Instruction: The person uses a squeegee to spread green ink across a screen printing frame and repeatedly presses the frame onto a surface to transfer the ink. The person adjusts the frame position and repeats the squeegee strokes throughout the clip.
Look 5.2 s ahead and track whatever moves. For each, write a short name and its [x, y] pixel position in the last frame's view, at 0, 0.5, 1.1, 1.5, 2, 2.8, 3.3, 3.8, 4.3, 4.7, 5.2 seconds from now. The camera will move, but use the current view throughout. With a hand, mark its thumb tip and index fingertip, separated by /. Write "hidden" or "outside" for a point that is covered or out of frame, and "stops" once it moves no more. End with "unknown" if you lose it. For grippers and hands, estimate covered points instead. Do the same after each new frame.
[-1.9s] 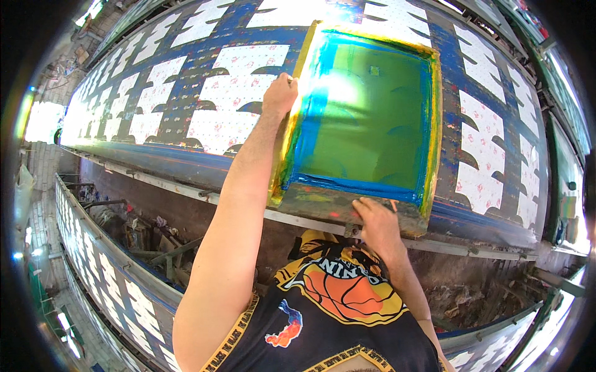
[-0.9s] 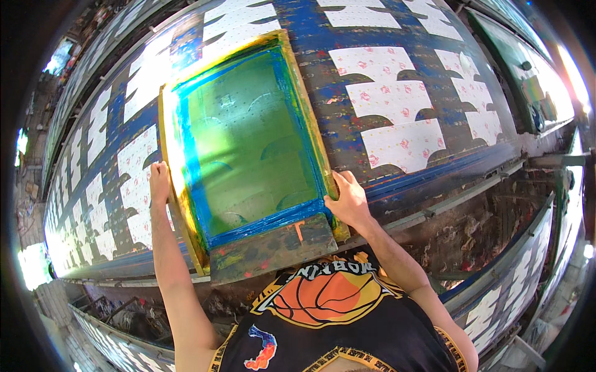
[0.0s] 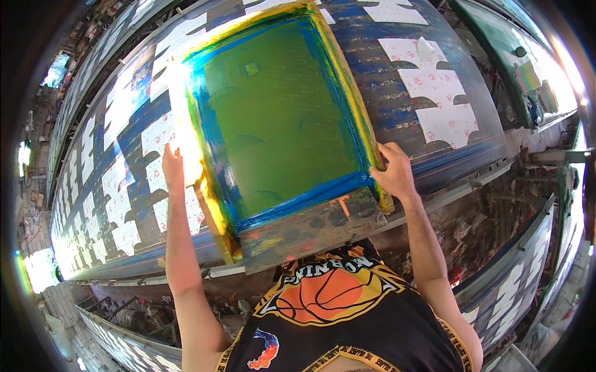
yellow screen printing frame with green mesh: [277, 123] [304, 119] [303, 126] [306, 127] [304, 130] [296, 136] [300, 128] [299, 127] [304, 132] stops
paint-stained squeegee: [312, 231] [312, 231] [326, 224] [337, 214] [347, 201] [331, 156] [282, 54] [274, 40] [308, 118] [341, 206] [339, 216]
left hand: [179, 145]/[177, 144] [211, 141]/[206, 142] [218, 135]/[208, 137] [221, 133]/[211, 135] [225, 128]/[215, 134] [216, 133]/[214, 138] [213, 134]/[213, 143] [212, 135]/[213, 143] [216, 134]/[216, 138] [217, 128]/[214, 132] [218, 130]/[218, 139]
right hand: [374, 168]/[379, 143] [393, 168]/[398, 146] [353, 232]/[346, 212] [354, 236]/[337, 224] [355, 221]/[337, 204] [336, 169]/[317, 154] [289, 52]/[283, 49] [279, 43]/[281, 35] [322, 116]/[312, 115] [353, 209]/[336, 198] [350, 222]/[336, 210]

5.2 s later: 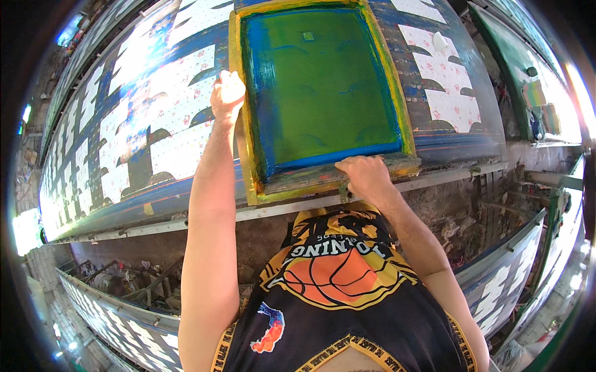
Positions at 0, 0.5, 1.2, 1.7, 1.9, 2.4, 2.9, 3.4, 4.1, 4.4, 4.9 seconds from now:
yellow screen printing frame with green mesh: [321, 91] [317, 88] [300, 91] [304, 93] [303, 92] [323, 83] [325, 83] [397, 69] [446, 78] [448, 84] [433, 88]
paint-stained squeegee: [341, 174] [345, 182] [345, 182] [345, 182] [345, 182] [345, 182] [345, 182] [345, 182] [345, 182] [345, 182] [446, 163]
white fabric scrap: [441, 44] [441, 44] [432, 44] [467, 65] [496, 112] [500, 135] stops
left hand: [234, 75]/[232, 84] [214, 81]/[207, 89] [216, 94]/[214, 97] [216, 98]/[214, 100] [216, 96]/[214, 97] [217, 88]/[214, 87] [217, 83]/[214, 86] [288, 53]/[281, 55] [384, 55]/[371, 56] stops
right hand: [352, 179]/[340, 165] [383, 135]/[379, 119] [429, 44]/[438, 54] [469, 69]/[470, 73] [497, 111]/[495, 113] [395, 131]/[400, 125] [399, 128]/[407, 129] [457, 120]/[461, 119] [484, 129]/[485, 123] [486, 133]/[488, 120] [478, 167]/[472, 157]

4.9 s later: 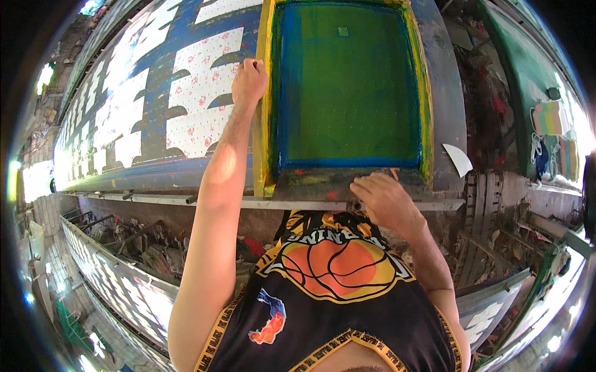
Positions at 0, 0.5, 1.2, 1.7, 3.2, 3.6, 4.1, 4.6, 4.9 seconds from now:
paint-stained squeegee: [349, 185] [352, 181] [351, 172] [351, 171] [346, 11] [352, 96] [350, 163] [351, 186] [356, 190]
right hand: [369, 201]/[355, 185] [373, 191]/[362, 171] [375, 183]/[360, 162] [380, 184]/[364, 160] [350, 13]/[355, 10] [368, 100]/[362, 96] [376, 172]/[362, 155] [361, 202]/[354, 178] [403, 173]/[414, 146]

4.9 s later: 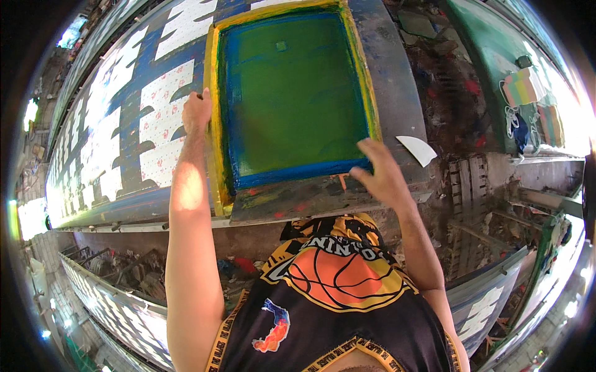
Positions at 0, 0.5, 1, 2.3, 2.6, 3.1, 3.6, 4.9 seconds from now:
yellow screen printing frame with green mesh: [293, 102] [292, 97] [303, 90] [533, 233] [532, 251] [514, 293] [486, 315] [471, 303]
paint-stained squeegee: [305, 198] [305, 198] [305, 198] [305, 198] [305, 198] [305, 198] [305, 198] [499, 277]
left hand: [207, 89]/[200, 99] [206, 91]/[199, 100] [200, 88]/[196, 89] [549, 160]/[548, 152] [553, 195]/[553, 190] [542, 269]/[542, 268] [510, 311]/[512, 309] [500, 302]/[500, 298]
right hand: [354, 174]/[362, 144] [368, 153]/[382, 132] [382, 155]/[390, 134] [503, 282]/[507, 284] [507, 284]/[507, 290] [492, 304]/[486, 314] [466, 314]/[458, 322] [499, 275]/[496, 283]

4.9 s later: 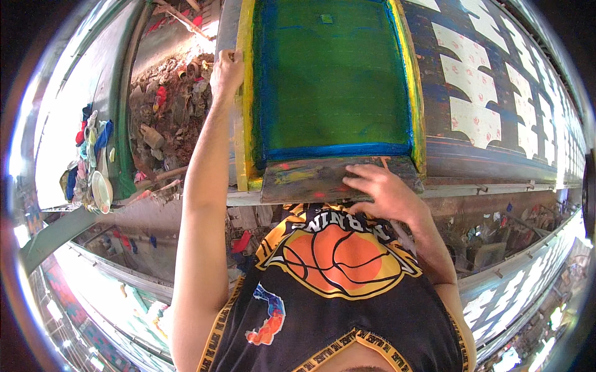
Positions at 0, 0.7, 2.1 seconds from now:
paint-stained squeegee: [340, 179] [341, 172] [328, 18]
right hand: [358, 199]/[353, 173] [369, 173]/[353, 158] [349, 20]/[337, 15]

